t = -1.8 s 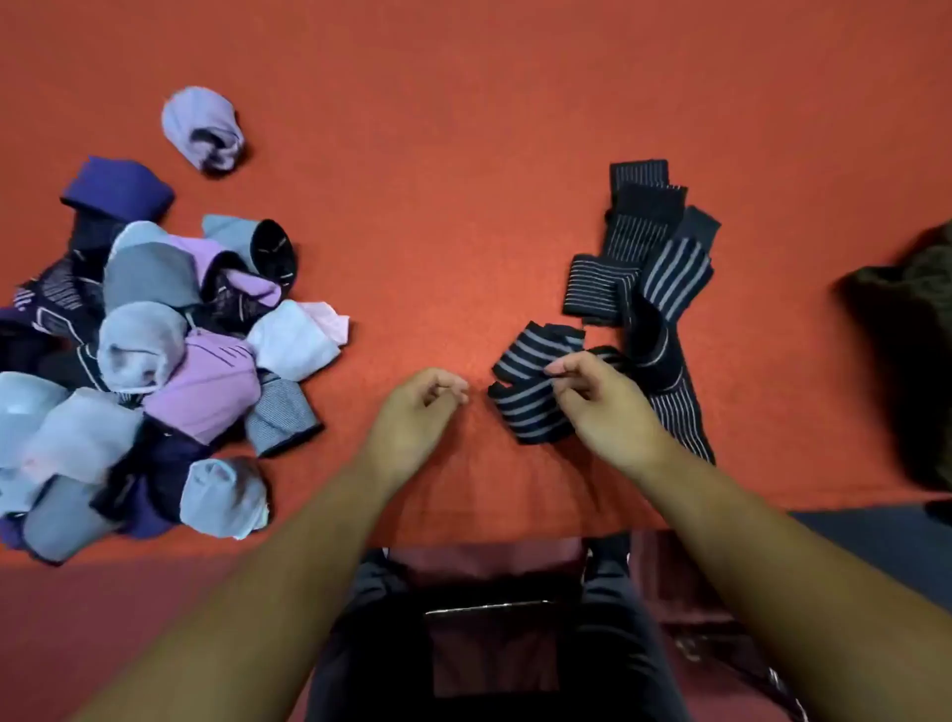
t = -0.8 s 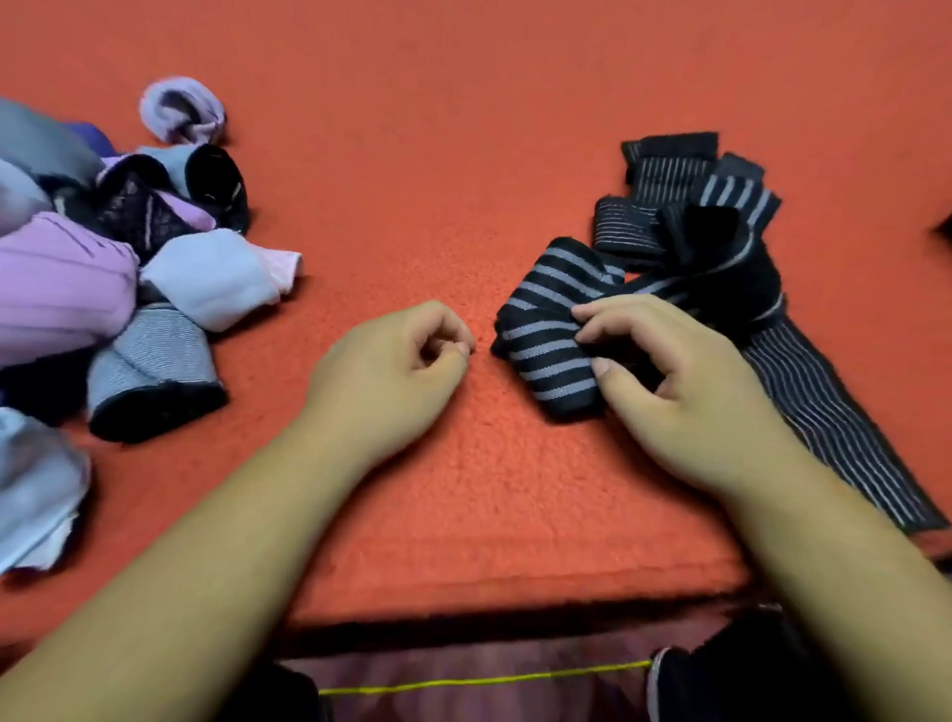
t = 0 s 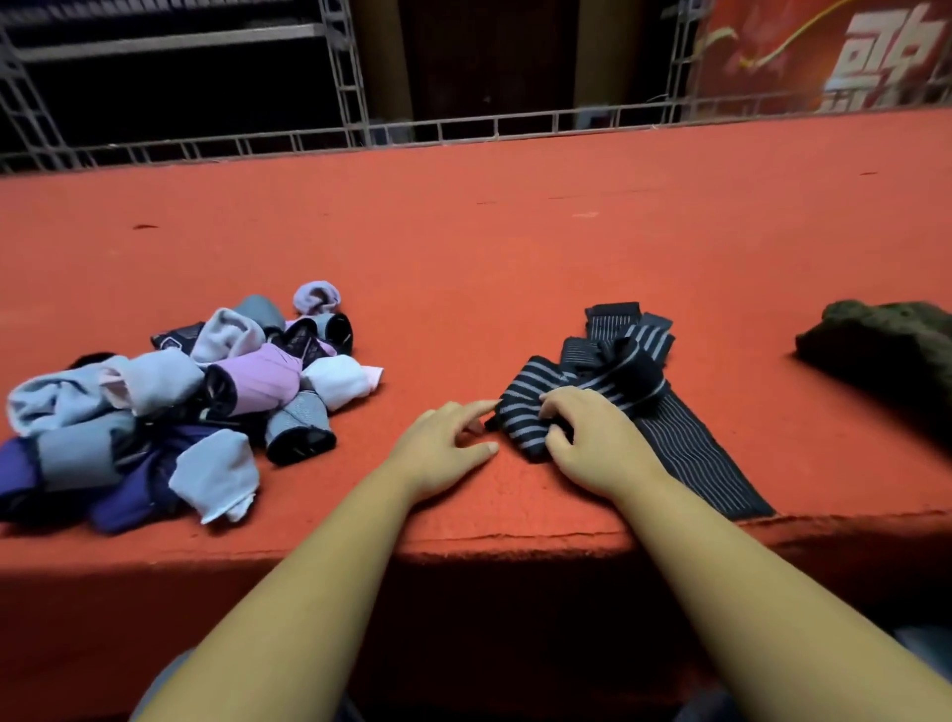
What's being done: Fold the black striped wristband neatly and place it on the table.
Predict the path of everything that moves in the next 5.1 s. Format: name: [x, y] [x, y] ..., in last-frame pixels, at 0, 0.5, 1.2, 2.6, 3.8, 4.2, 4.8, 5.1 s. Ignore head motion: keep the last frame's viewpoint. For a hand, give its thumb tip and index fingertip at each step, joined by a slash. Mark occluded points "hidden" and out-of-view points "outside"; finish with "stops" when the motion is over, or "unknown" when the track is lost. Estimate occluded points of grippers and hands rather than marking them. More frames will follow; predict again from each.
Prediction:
black wristband with wide grey stripes: [625, 372] [573, 386] [517, 333] [558, 479] [501, 447] [483, 496] [484, 536] [486, 531]
black band with thin wavy stripes: [692, 444] [692, 444] hidden [670, 402] [648, 417] stops
left hand: [499, 446]/[503, 403] [480, 414]/[470, 411] [389, 341]/[378, 330] [627, 466]/[583, 418] [466, 318]/[486, 313] [438, 377]/[455, 366] [440, 433]/[459, 415] [444, 446]/[462, 425]
right hand: [561, 435]/[548, 422] [559, 440]/[551, 383] [581, 350]/[575, 341] [676, 461]/[649, 449] [486, 359]/[473, 386] [478, 406]/[487, 435] [497, 431]/[486, 448] [497, 430]/[485, 446]

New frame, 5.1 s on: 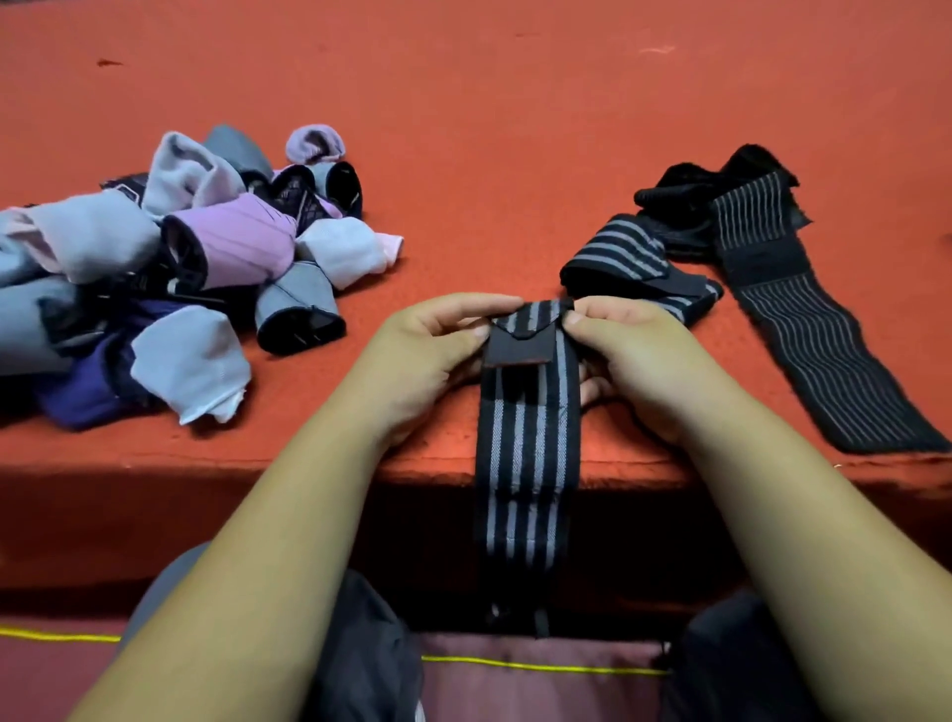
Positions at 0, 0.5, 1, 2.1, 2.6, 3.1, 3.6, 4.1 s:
black wristband with wide grey stripes: [528, 439] [526, 446] [526, 435] [520, 393] [534, 405] [525, 397] [525, 372] [533, 407]
left hand: [488, 340]/[514, 312] [488, 342]/[510, 309] [487, 341]/[510, 310] [497, 331]/[497, 281] [489, 315]/[505, 321] [491, 308]/[499, 297] [494, 326]/[497, 304] [509, 325]/[515, 333]
right hand: [563, 321]/[548, 341] [554, 316]/[531, 335] [536, 370]/[526, 328] [548, 334]/[528, 314] [589, 339]/[550, 325] [542, 341]/[530, 341] [549, 330]/[531, 310] [587, 335]/[546, 318]

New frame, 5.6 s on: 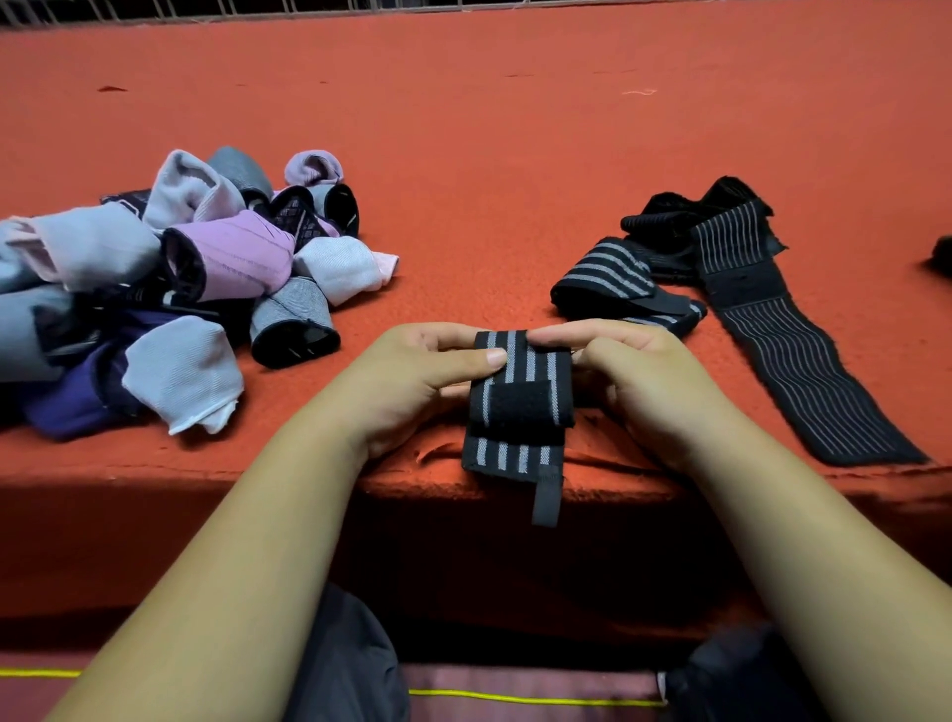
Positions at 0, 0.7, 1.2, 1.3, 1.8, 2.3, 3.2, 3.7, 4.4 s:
black wristband with wide grey stripes: [521, 405] [516, 373] [514, 361] [521, 355] [638, 291] [878, 318] [883, 331] stops
black wristband with wide grey stripes: [620, 284] [620, 284] [620, 284] [620, 284] [652, 290] [676, 295] [714, 313] [561, 377] [551, 475]
left hand: [499, 357]/[510, 352] [489, 336]/[500, 317] [488, 328]/[490, 312] [498, 335]/[502, 315] [595, 290]/[609, 266] [621, 326]/[647, 322] [627, 319]/[661, 278] [452, 298]/[452, 255] [485, 376]/[506, 311]
right hand: [579, 365]/[534, 342] [552, 349]/[520, 311] [536, 362]/[526, 326] [544, 358]/[536, 330] [675, 296]/[679, 252] [924, 311]/[908, 292] [740, 276]/[712, 280] [633, 394]/[687, 436] [622, 366]/[571, 387]

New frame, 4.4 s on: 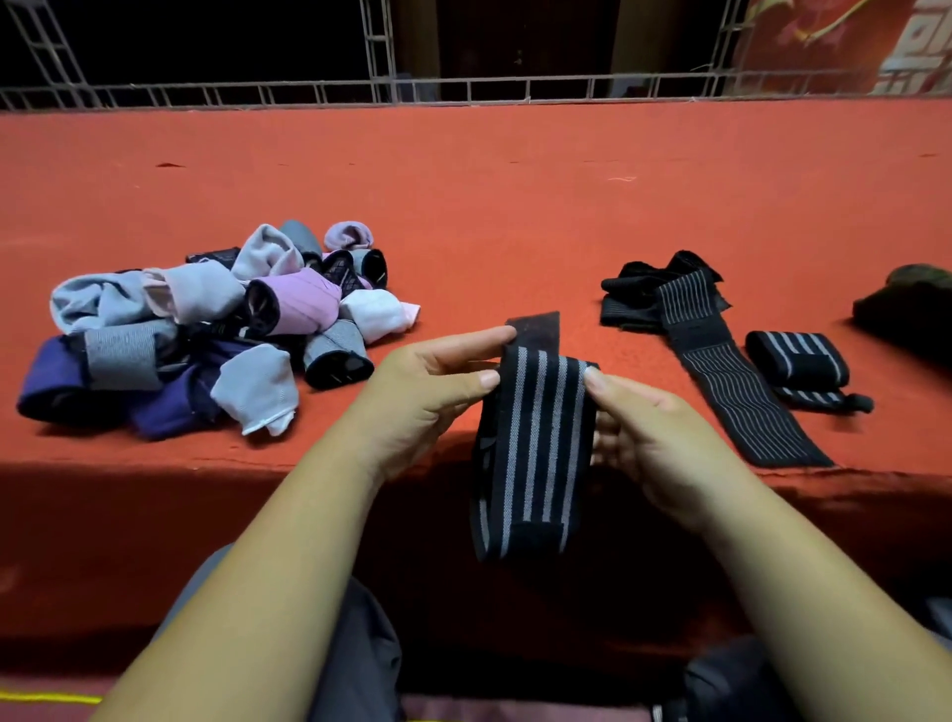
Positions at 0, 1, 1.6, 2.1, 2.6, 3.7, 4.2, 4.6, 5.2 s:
black wristband with wide grey stripes: [535, 444] [505, 499] [531, 461] [540, 459] [542, 473] [537, 457] [539, 441] [544, 424] [557, 455]
left hand: [491, 386]/[506, 341] [475, 375]/[480, 345] [498, 362]/[501, 353] [513, 368]/[518, 352] [514, 383]/[519, 368] [521, 371]/[511, 352] [519, 377]/[514, 352] [514, 382]/[517, 355] [522, 394]/[521, 374]
right hand: [586, 376]/[554, 397] [573, 401]/[579, 450] [560, 385]/[541, 387] [574, 372]/[553, 357] [568, 367]/[552, 369] [549, 417]/[542, 402] [563, 381]/[552, 380] [574, 387]/[553, 365] [580, 380]/[558, 369]

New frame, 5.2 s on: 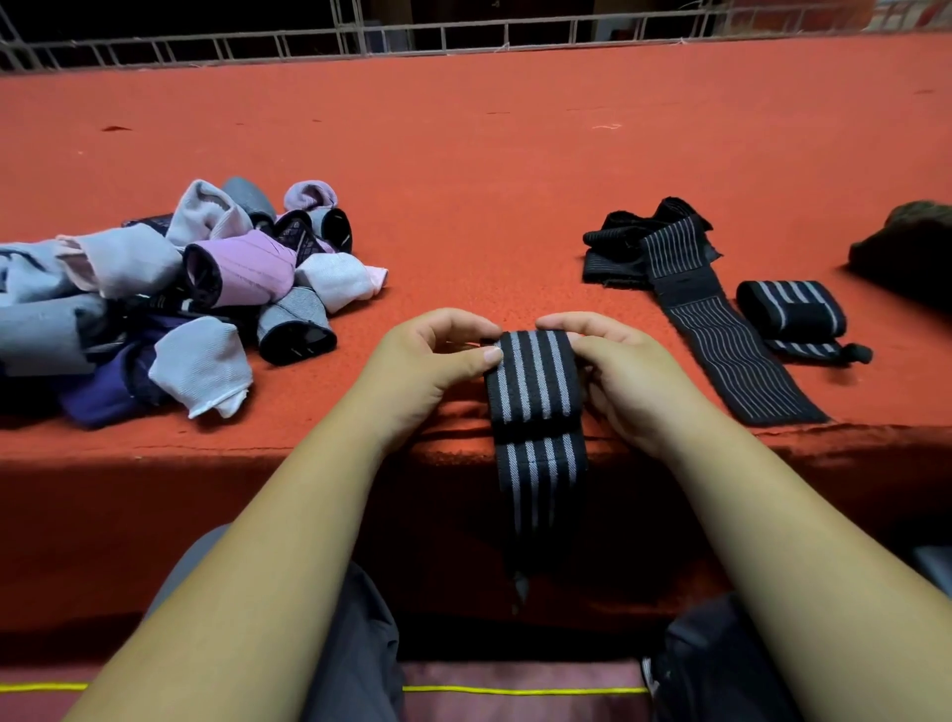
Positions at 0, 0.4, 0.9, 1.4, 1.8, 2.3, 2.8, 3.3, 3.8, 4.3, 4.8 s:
black wristband with wide grey stripes: [535, 424] [536, 417] [529, 383] [537, 412] [534, 407] [538, 392] [531, 383] [542, 369] [532, 385] [537, 334] [570, 320]
left hand: [495, 360]/[494, 338] [509, 373]/[504, 353] [495, 345]/[497, 328] [496, 364]/[508, 357] [507, 368]/[509, 348] [513, 373]/[518, 352] [502, 354]/[521, 323] [508, 342]/[518, 339] [516, 350]/[519, 331] [522, 345]/[527, 312] [544, 352]/[546, 318]
right hand: [558, 342]/[534, 330] [553, 355]/[551, 313] [548, 341]/[533, 349] [574, 355]/[543, 330] [558, 356]/[544, 306] [560, 347]/[555, 325] [561, 352]/[534, 337] [568, 348]/[561, 326] [584, 337]/[550, 315] [565, 347]/[552, 334] [601, 337]/[596, 312]

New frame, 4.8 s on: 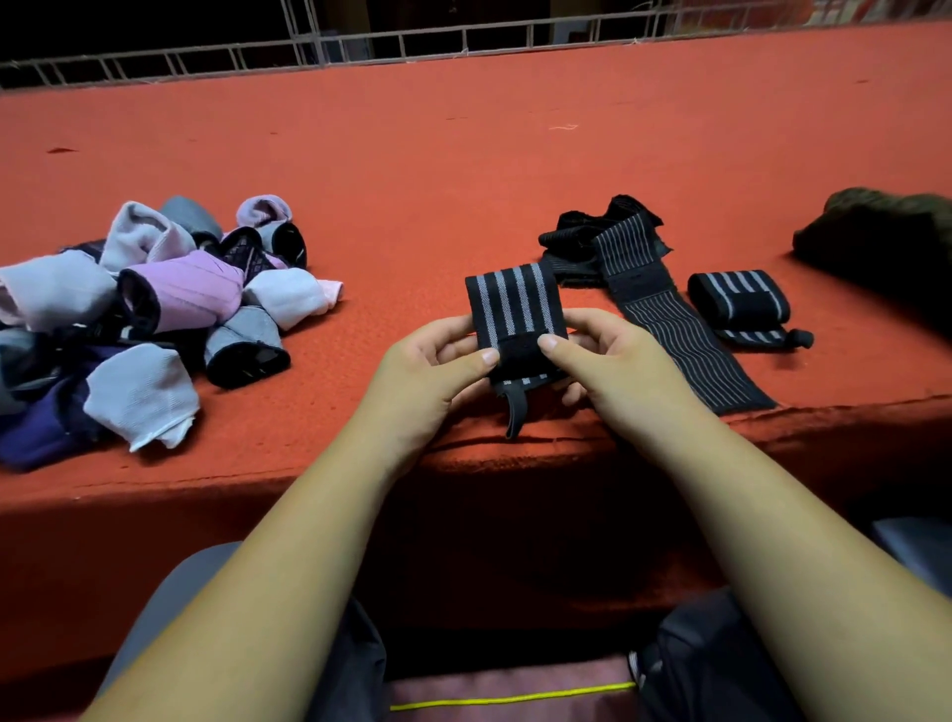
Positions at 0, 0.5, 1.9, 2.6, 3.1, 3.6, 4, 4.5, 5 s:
black wristband with wide grey stripes: [519, 325] [626, 278] [746, 283] stops
black band with thin wavy stripes: [666, 316] [666, 316] [635, 345] [480, 351] [481, 390] [474, 399] [474, 454] [408, 456] [437, 390]
left hand: [492, 359]/[494, 325] [581, 340]/[575, 299] [581, 312]/[572, 349] [351, 339]/[306, 311] [460, 399]/[472, 380] [433, 410]/[448, 401] [383, 409]/[375, 392] [375, 420]/[361, 391] [387, 421]/[412, 391]
right hand: [549, 339]/[543, 315] [670, 287]/[659, 265] [709, 346]/[669, 309] [525, 354]/[530, 355] [510, 341]/[504, 401] [525, 414]/[517, 377] [497, 432]/[525, 447] [397, 484]/[379, 436] [428, 378]/[424, 370]

